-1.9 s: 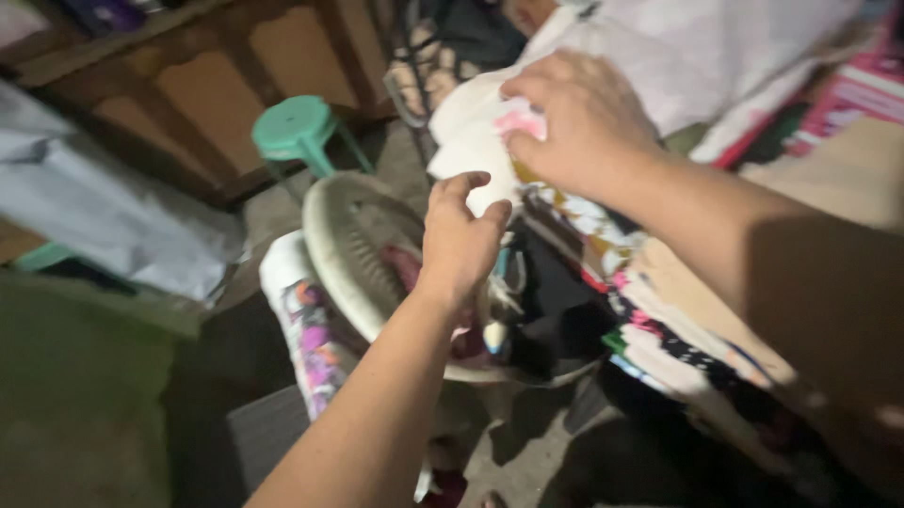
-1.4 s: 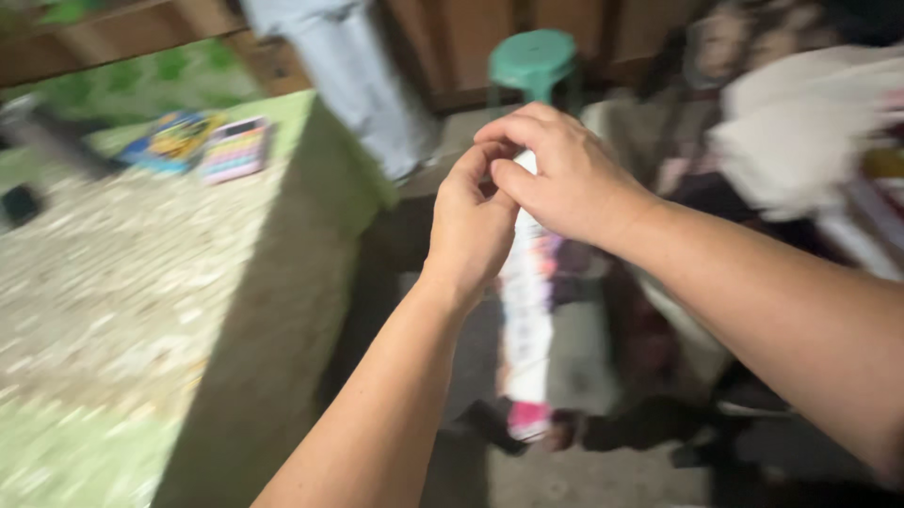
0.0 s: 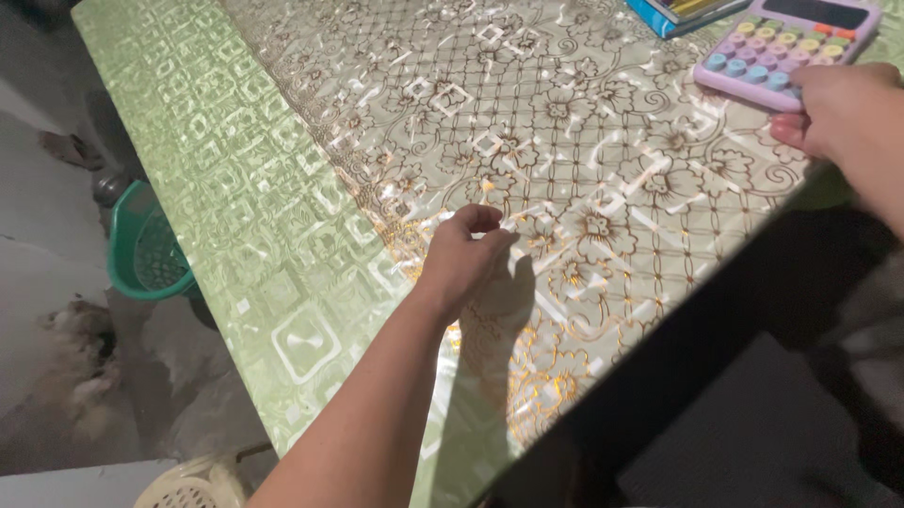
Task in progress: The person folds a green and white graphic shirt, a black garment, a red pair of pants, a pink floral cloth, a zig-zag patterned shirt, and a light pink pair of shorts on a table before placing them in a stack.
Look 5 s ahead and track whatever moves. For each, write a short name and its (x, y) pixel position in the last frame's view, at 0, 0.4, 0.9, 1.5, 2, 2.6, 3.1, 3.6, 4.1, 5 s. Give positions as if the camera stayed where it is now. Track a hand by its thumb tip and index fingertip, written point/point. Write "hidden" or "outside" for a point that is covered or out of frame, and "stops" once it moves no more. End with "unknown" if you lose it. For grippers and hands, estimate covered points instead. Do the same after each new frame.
lilac calculator with pastel keys: (785, 47) (744, 64) (446, 211) (401, 225) stops
stack of colorful blue notebooks: (685, 13) (685, 13) (685, 13) (685, 13) outside (620, 22) (517, 141) (511, 121) stops
left hand: (510, 235)/(499, 219) (510, 219)/(501, 204) (436, 224)/(430, 203) (554, 185)/(546, 157) (556, 157)/(551, 141) (544, 156)/(530, 127) (478, 188)/(455, 170) (343, 250)/(355, 227) (120, 321)/(149, 297) (232, 97)/(252, 93)
right hand: (796, 75)/(805, 89) (748, 96)/(766, 101) (488, 220)/(496, 206) (627, 94)/(634, 44) (668, 27)/outside (618, 105)/(603, 68) (518, 228)/(509, 199) (364, 275)/(346, 235) (147, 337)/(151, 298) (266, 106)/(286, 88)

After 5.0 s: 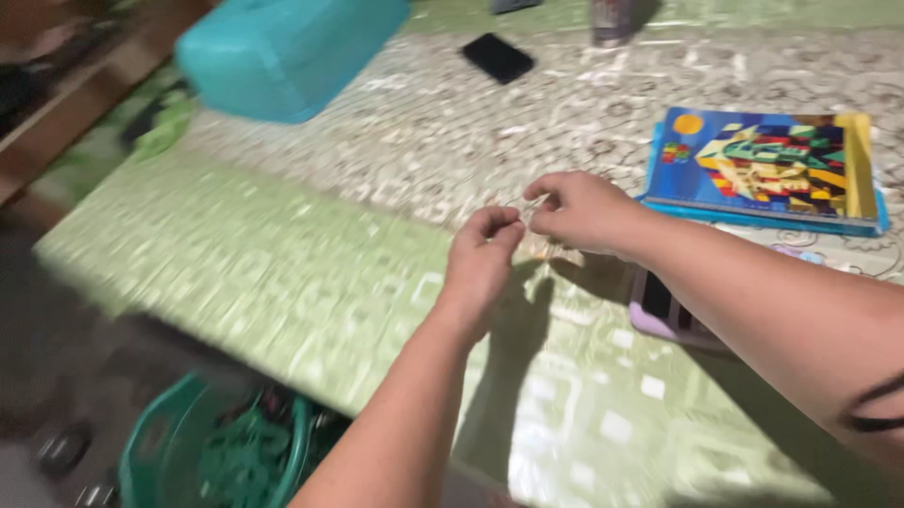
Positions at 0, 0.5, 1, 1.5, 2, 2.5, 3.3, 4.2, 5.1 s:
black smartphone: (497, 58) (497, 58) (537, 84) (538, 78) (545, 87) (748, 124) outside (833, 108) (868, 85)
left hand: (517, 224)/(519, 215) (472, 129)/(477, 126) (469, 130)/(475, 124) (471, 129)/(474, 122) (488, 127)/(488, 116) (687, 145)/(687, 127) outside/(903, 246) outside outside
right hand: (536, 224)/(528, 201) (508, 131)/(521, 115) (517, 108)/(556, 66) (529, 99)/(569, 76) (539, 107)/(589, 85) (760, 162)/(831, 111) outside (900, 133)/(892, 91) outside

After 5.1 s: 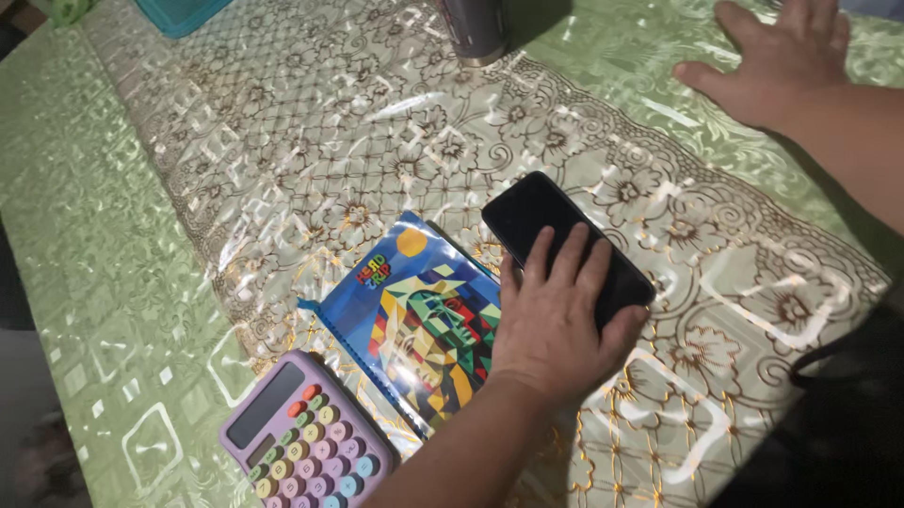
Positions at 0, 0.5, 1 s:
right hand: (680, 73)/(724, 3) (685, 52)/(723, 23) (636, 147)/(632, 139)

